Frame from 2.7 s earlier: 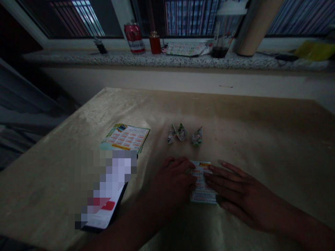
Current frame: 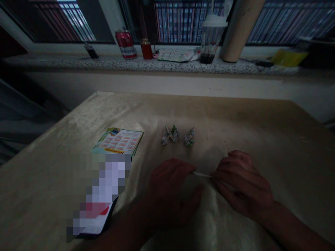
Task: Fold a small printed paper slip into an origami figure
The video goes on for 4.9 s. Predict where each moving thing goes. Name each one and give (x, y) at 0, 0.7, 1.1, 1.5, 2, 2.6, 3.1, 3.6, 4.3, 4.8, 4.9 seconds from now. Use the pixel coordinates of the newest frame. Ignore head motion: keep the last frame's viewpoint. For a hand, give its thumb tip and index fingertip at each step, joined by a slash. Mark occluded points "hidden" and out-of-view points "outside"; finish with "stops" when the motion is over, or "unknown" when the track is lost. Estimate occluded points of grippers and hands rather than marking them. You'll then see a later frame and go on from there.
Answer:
small printed paper slip: (203, 175) (205, 181) (202, 168) (210, 188) (211, 174) (215, 173) (209, 178) (208, 185) (205, 194) (201, 197) (199, 194)
left hand: (198, 186)/(198, 176) (200, 184)/(200, 186) (190, 173)/(192, 178) (190, 185)/(202, 174) (199, 184)/(204, 177) (197, 181)/(200, 169) (205, 181)/(204, 180) (203, 179)/(203, 182) (203, 179)/(203, 185) (201, 176)/(201, 184) (200, 175)/(200, 183)
right hand: (215, 179)/(212, 179) (213, 183)/(212, 185) (225, 162)/(223, 157) (219, 171)/(221, 165) (216, 193)/(216, 175) (220, 171)/(220, 182) (216, 178)/(211, 165) (214, 178)/(213, 175) (209, 179)/(208, 182) (204, 182)/(205, 189) (203, 184)/(204, 192)

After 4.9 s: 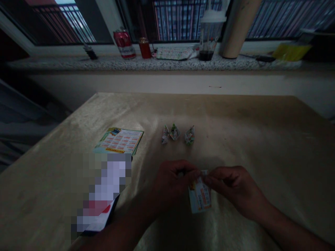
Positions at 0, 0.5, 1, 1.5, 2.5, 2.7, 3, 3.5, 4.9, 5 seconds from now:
small printed paper slip: (199, 192) (184, 168) (206, 188) (189, 177) (206, 168) (210, 169) (207, 170) (205, 172) (203, 170) (203, 170)
left hand: (200, 173)/(200, 181) (181, 154)/(183, 158) (202, 173)/(202, 179) (182, 159)/(182, 166) (203, 182)/(195, 168) (199, 172)/(194, 165) (187, 177)/(202, 161) (192, 184)/(205, 181) (197, 170)/(192, 171) (196, 169)/(191, 171)
right hand: (203, 181)/(205, 190) (207, 188)/(211, 198) (208, 181)/(209, 189) (222, 166)/(224, 177) (211, 174)/(211, 154) (211, 174)/(211, 151) (218, 167)/(213, 166) (209, 175)/(203, 166) (206, 176)/(200, 167) (207, 176)/(200, 167)

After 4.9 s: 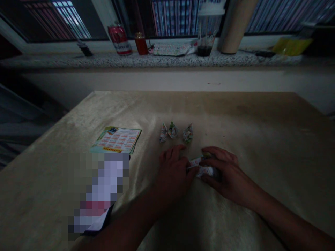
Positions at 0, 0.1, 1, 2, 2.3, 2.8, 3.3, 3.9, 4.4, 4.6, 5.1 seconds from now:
small printed paper slip: (202, 167) (202, 167) (202, 167) (201, 166) (200, 167) (202, 168) (206, 165) (198, 165) (200, 177) stops
left hand: (195, 168)/(190, 168) (194, 167)/(190, 168) (195, 167)/(195, 165) (196, 175)/(195, 166) (180, 171)/(193, 168) (193, 182)/(198, 168) (193, 172)/(196, 171) (200, 179)/(198, 160) (190, 181)/(194, 184) (193, 188)/(197, 188) (193, 187)/(197, 187)
right hand: (205, 174)/(199, 165) (205, 174)/(199, 165) (206, 175)/(195, 165) (204, 175)/(195, 166) (204, 176)/(195, 168) (212, 178)/(196, 166) (214, 167)/(213, 152) (213, 163)/(217, 140) (207, 165)/(202, 153) (205, 177)/(200, 173) (208, 187)/(198, 177)

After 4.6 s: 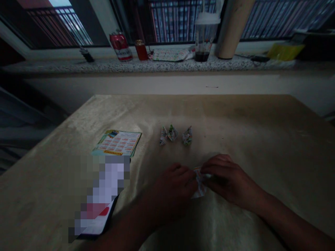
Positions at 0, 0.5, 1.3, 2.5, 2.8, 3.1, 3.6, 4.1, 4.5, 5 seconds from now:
small printed paper slip: (199, 183) (200, 181) (200, 180) (198, 179) (199, 180) (198, 181) (198, 178) (197, 181) (202, 175) (203, 183)
left hand: (192, 190)/(196, 190) (192, 188)/(196, 188) (192, 180)/(190, 181) (193, 179)/(191, 178) (192, 183)/(194, 179) (199, 187)/(194, 177) (197, 186)/(193, 180) (180, 180)/(186, 176) (197, 180)/(198, 181) (201, 185)/(202, 193)
right hand: (204, 179)/(199, 175) (207, 189)/(197, 179) (205, 186)/(196, 177) (204, 188)/(191, 176) (204, 189)/(192, 177) (210, 188)/(192, 177) (205, 187)/(192, 176) (207, 194)/(193, 178) (205, 182)/(200, 181) (205, 181)/(207, 193)

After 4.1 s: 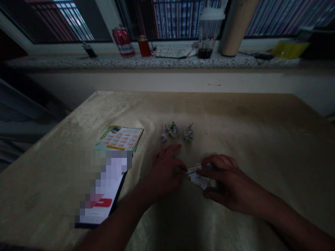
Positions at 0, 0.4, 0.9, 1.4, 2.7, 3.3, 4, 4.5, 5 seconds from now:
small printed paper slip: (198, 176) (204, 171) (204, 178) (203, 174) (205, 185) (204, 174) (209, 181) (215, 202) (207, 184)
left hand: (181, 176)/(187, 172) (198, 175)/(199, 177) (203, 180)/(203, 187) (192, 178)/(199, 178) (197, 166)/(195, 174) (197, 173)/(195, 180) (204, 174)/(203, 179) (208, 197)/(201, 203) (191, 182)/(183, 190)
right hand: (207, 189)/(194, 173) (206, 177)/(202, 177) (207, 176)/(208, 187) unknown

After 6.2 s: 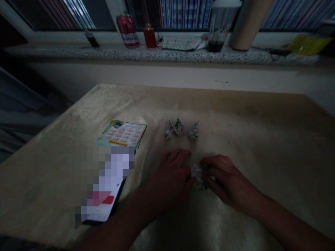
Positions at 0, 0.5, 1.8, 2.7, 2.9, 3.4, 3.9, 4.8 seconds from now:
small printed paper slip: (197, 176) (197, 176) (200, 176) (209, 174) (210, 176) (209, 173) (215, 171) (216, 172)
left hand: (193, 179)/(192, 178) (195, 179)/(188, 175) (190, 183)/(194, 165) (206, 183)/(200, 169) (211, 186)/(202, 167) (209, 176)/(206, 176) (207, 176)/(206, 174) (208, 176)/(208, 178)
right hand: (204, 178)/(202, 177) (203, 176)/(204, 176) (209, 179)/(203, 169) (207, 184)/(206, 176) (210, 186)/(210, 179) (209, 177)/(211, 181) (212, 175)/(214, 183) (212, 176)/(212, 181)

